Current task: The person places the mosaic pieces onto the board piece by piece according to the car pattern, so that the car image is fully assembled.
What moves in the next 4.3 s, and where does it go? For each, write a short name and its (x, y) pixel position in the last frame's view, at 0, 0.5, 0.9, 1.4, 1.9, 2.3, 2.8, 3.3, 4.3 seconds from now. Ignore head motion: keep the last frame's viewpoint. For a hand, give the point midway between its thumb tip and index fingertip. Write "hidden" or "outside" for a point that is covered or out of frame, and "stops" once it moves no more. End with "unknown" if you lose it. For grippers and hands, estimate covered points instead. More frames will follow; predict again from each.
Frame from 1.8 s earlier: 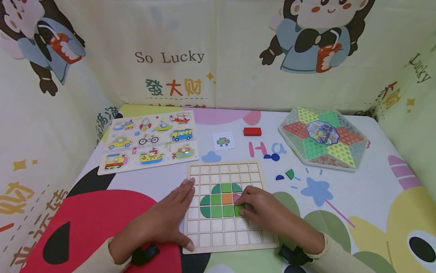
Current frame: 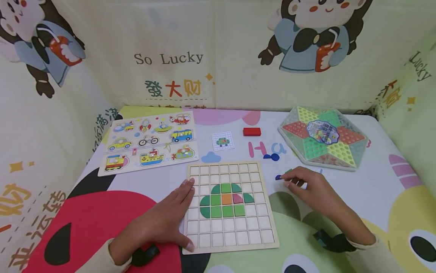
dark green quarter-circle tile: (289, 173) (288, 173) (290, 174) (290, 172) (283, 173) (269, 188) (251, 200) (248, 207) (250, 209)
right hand: (285, 184) (293, 176) (294, 174) (291, 174) (284, 174) (269, 189) (254, 204) (250, 211) (255, 203)

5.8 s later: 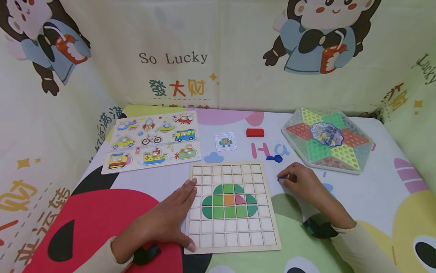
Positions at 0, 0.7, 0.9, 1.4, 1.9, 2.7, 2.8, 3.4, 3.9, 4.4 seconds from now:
blue semicircle tile: (281, 178) (281, 178) (279, 180) (269, 191) (258, 205) (242, 227) stops
right hand: (281, 180) (279, 180) (277, 183) (269, 194) (257, 209) (240, 231) (240, 232) (249, 205) (274, 171) (283, 160)

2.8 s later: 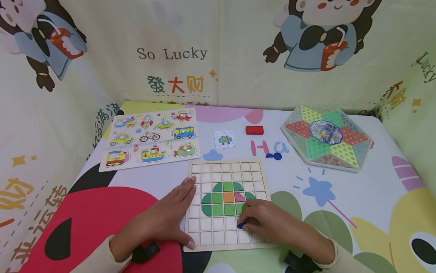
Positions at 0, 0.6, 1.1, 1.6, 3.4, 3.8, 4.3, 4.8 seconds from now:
blue semicircle tile: (278, 155) (278, 155) (278, 155) (277, 155) (275, 155) (276, 153) (261, 168) (250, 188)
right hand: (240, 230) (249, 203) (273, 169) (283, 159) (278, 155) (278, 155) (264, 170) (251, 189)

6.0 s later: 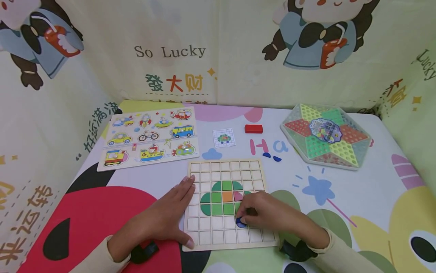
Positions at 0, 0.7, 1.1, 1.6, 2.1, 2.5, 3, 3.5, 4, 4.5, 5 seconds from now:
blue semicircle tile: (277, 159) (277, 159) (277, 159) (277, 159) (277, 159) (277, 157) (277, 157) (266, 157) (241, 177) (221, 208) (214, 222)
right hand: (240, 223) (239, 221) (249, 194) (273, 164) (282, 157) (278, 159) (278, 160) (267, 158) (241, 178) (221, 209) (212, 226)

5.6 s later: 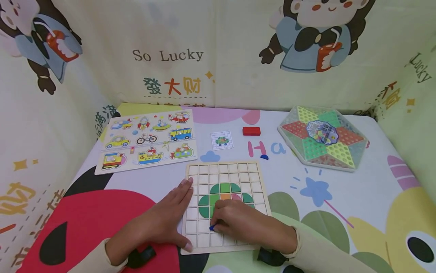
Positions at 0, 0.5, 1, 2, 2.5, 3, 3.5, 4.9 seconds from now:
blue semicircle tile: (264, 157) (264, 157) (264, 157) (264, 157) (263, 157) (264, 157) (256, 161) (214, 218)
right hand: (211, 231) (211, 232) (210, 231) (235, 183) (263, 155) (266, 158) (257, 163) (211, 220)

